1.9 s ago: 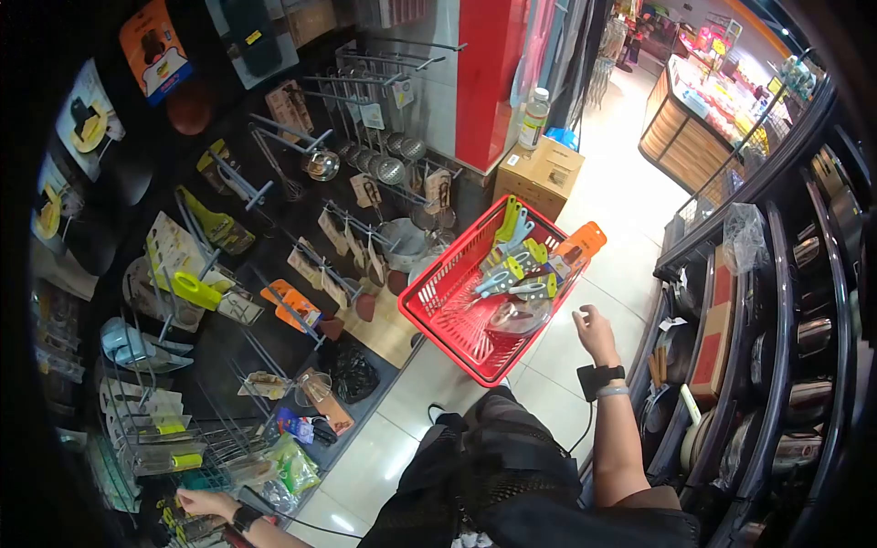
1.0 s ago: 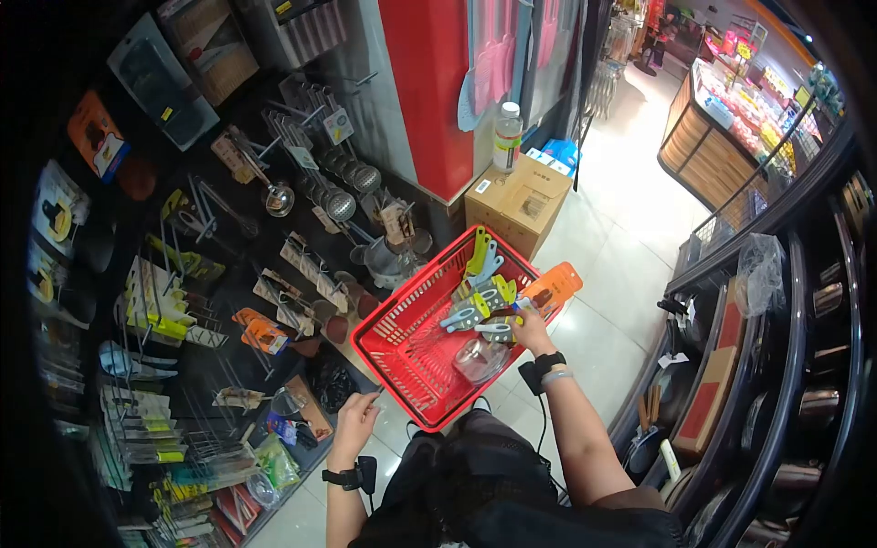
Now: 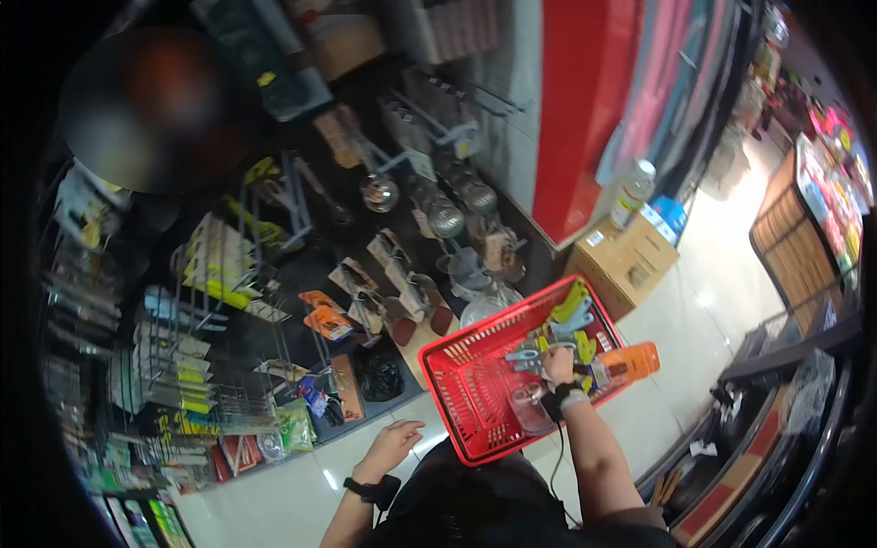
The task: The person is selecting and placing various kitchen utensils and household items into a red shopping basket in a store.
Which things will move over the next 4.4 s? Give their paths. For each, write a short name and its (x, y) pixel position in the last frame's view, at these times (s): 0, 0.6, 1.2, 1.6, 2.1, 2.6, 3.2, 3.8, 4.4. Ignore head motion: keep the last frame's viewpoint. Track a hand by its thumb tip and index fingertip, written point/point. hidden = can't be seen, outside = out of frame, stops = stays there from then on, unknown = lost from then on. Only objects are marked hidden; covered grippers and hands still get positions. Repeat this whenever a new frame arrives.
blue-handled whisk on green card: (526, 358) (465, 412) (310, 326) (304, 299) (296, 221) (298, 207) (286, 209) stops
white-handled whisk on green card: hidden hidden hidden hidden hidden hidden (554, 357) (474, 381) (303, 314)
left hand: (428, 436)/(431, 424) (464, 399)/(461, 381) (278, 306)/(286, 299) (276, 277)/(283, 273) (269, 205)/(274, 208) (266, 214)/(264, 208) (353, 346)/(363, 346) (474, 370)/(480, 360) (266, 294)/(273, 286)
right hand: (546, 359)/(551, 358) (491, 396)/(486, 394) (448, 426)/(435, 401) (469, 430)/(459, 408) (520, 420)/(518, 408) (583, 387)/(589, 380) (575, 359)/(577, 360) (501, 386)/(495, 380) (457, 434)/(454, 421)

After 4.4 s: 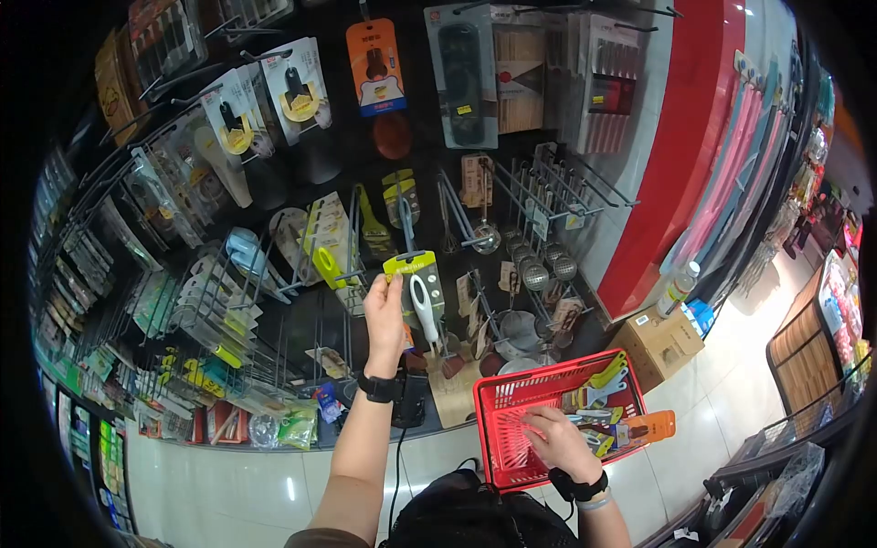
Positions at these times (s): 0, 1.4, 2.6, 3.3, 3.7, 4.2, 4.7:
white-handled whisk on green card: (422, 304) (404, 225) (404, 225) (404, 225) hidden hidden hidden
white-handled whisk on green card: hidden (590, 411) (542, 390) (420, 297) (414, 257) (414, 236) (408, 235)
left hand: (398, 276)/(405, 272) (409, 284)/(413, 281) (527, 380)/(526, 374) (403, 269)/(409, 267) (395, 236)/(394, 242) (398, 243)/(389, 233) (423, 353)/(428, 350)
right hand: (528, 432)/(527, 421) (607, 412)/(607, 415) (566, 389)/(571, 371) (547, 417)/(547, 403) (556, 423)/(558, 415) (598, 415)/(598, 419) (584, 410)/(577, 410)

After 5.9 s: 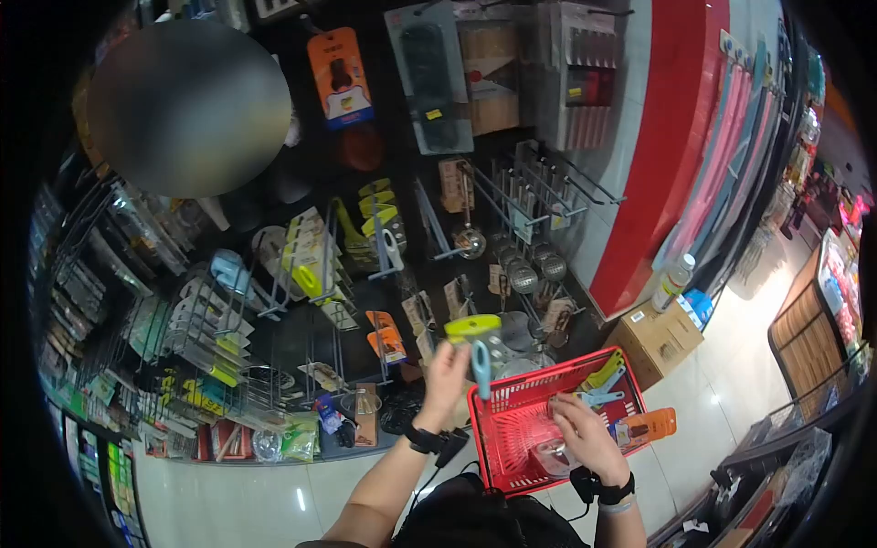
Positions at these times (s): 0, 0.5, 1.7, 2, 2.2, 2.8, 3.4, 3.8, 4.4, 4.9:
blue-handled whisk on green card: (480, 359) (408, 312) (398, 256) stops
light blue basting brush: (600, 399) (600, 399) (600, 399) (584, 399) (586, 399) (564, 396) (472, 374) (411, 360) (365, 341) (370, 281)
left hand: (457, 340)/(460, 343) (388, 295)/(395, 295) (421, 324)/(425, 325) (427, 385)/(428, 388) (426, 398)/(428, 401) (539, 406)/(538, 386) (467, 356)/(468, 355) (397, 334)/(401, 326) (352, 309)/(358, 308) (351, 246)/(353, 244)
right hand: (557, 424)/(553, 410) (539, 443)/(535, 430) (616, 406)/(613, 405) (619, 395)/(615, 396) (617, 391)/(613, 391) (588, 384)/(579, 387) (528, 416)/(520, 401) (539, 450)/(533, 440) (541, 448)/(534, 435) (555, 444)/(548, 436)

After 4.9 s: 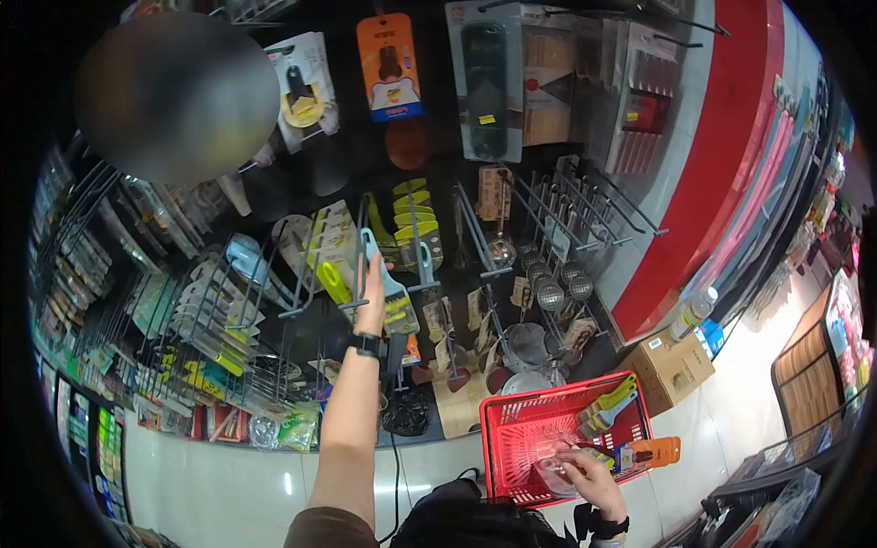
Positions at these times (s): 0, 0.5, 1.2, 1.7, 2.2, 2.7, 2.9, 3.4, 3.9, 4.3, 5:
light blue basting brush: (388, 285) (385, 254) (377, 242) stops
white-handled whisk on green card: (592, 452) (592, 452) (586, 449) (588, 425) (532, 427) (434, 334) (431, 322) (427, 283) (417, 269) stops
white-handled whisk on green card: hidden hidden hidden hidden hidden (597, 459) (597, 459) (597, 459) (597, 459) (591, 451) (574, 430)
left hand: (369, 246)/(370, 243) (362, 232)/(361, 227) (438, 395)/(442, 390) (495, 427)/(496, 418) (519, 414)/(523, 405) (412, 310)/(421, 311) (410, 297)/(419, 301) (394, 264)/(397, 248) (400, 313)/(404, 308) (414, 383)/(417, 384) (551, 450)/(557, 426)
right hand: (570, 465)/(564, 456) (617, 468)/(618, 468) (603, 456)/(601, 456) (598, 428)/(598, 427) (556, 437)/(555, 418) (530, 476)/(528, 461) (538, 474)/(534, 462) (599, 466)/(604, 467) (601, 465)/(605, 463) (591, 453)/(595, 459) (589, 445)/(594, 440)

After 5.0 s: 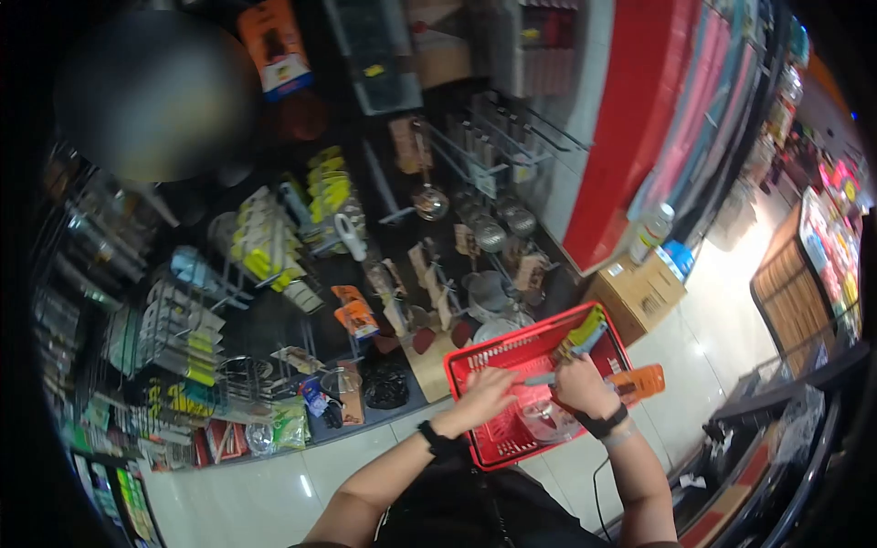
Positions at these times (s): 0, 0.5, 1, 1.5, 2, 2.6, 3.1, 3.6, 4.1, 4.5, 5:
white-handled whisk on green card: (543, 378) (470, 346) (448, 356) (459, 348) (454, 380) (368, 284) (381, 249) (361, 244) stops
packaged kitchen scissors: (550, 421) (550, 421) (550, 421) (550, 421) (550, 421) (550, 421) (550, 421) (550, 421) (550, 421) (546, 420) (536, 408)
left hand: (521, 402)/(524, 377) (473, 371)/(467, 364) (458, 377)/(444, 364) (468, 376)/(455, 358) (433, 347)/(436, 338) (339, 254)/(347, 261) (337, 219)/(342, 224) (336, 278)/(337, 272) (421, 360)/(422, 358) (467, 409)/(469, 401) (481, 420)/(483, 408)
right hand: (562, 393)/(567, 388) (515, 369)/(515, 333) (469, 344)/(467, 343) (481, 327)/(479, 327) (451, 348)/(448, 330) (475, 378)/(472, 358) (551, 406)/(551, 396) (652, 399)/(663, 400) (583, 411)/(596, 410) (563, 416)/(571, 412) (542, 402)/(557, 386)

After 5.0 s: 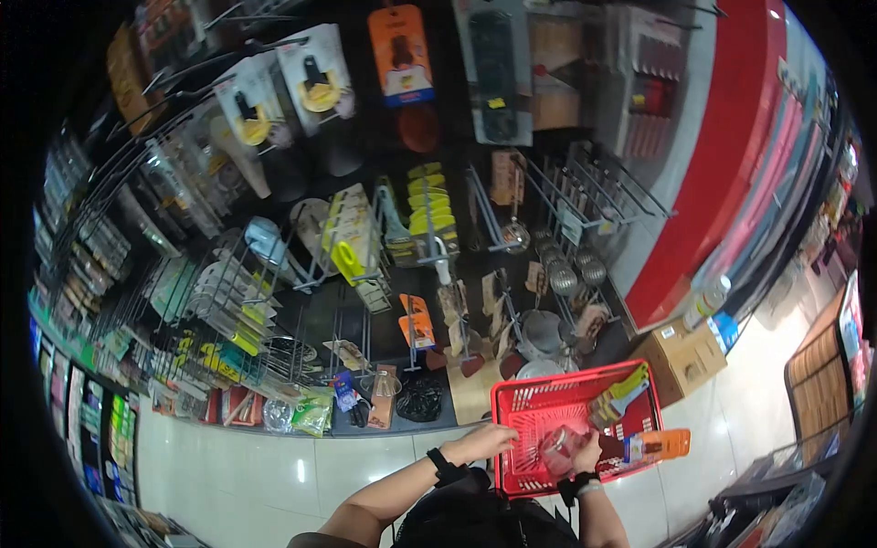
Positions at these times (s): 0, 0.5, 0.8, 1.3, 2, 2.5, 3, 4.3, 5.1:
packaged kitchen scissors: (563, 449) (543, 459) (560, 452) (487, 392) (312, 349) (312, 334) (323, 272) (302, 260) hidden
packaged kitchen scissors: hidden (571, 466) (595, 450) (553, 388) (538, 416) (542, 421) (545, 425) (303, 347) (339, 283)
left hand: (515, 450)/(520, 439) (550, 459)/(572, 432) (550, 435)/(560, 414) (470, 388)/(472, 371) (285, 348)/(288, 344) (285, 327)/(289, 325) (299, 268)/(302, 268) (264, 327)/(266, 333) (288, 275)/(286, 269)
right hand: (571, 445)/(588, 432) (577, 454)/(575, 426) (611, 415)/(617, 384) (602, 378)/(592, 379) (583, 393)/(574, 394) (583, 398)/(576, 405) (584, 405)/(580, 411) (482, 414)/(471, 406) (555, 426)/(549, 421)

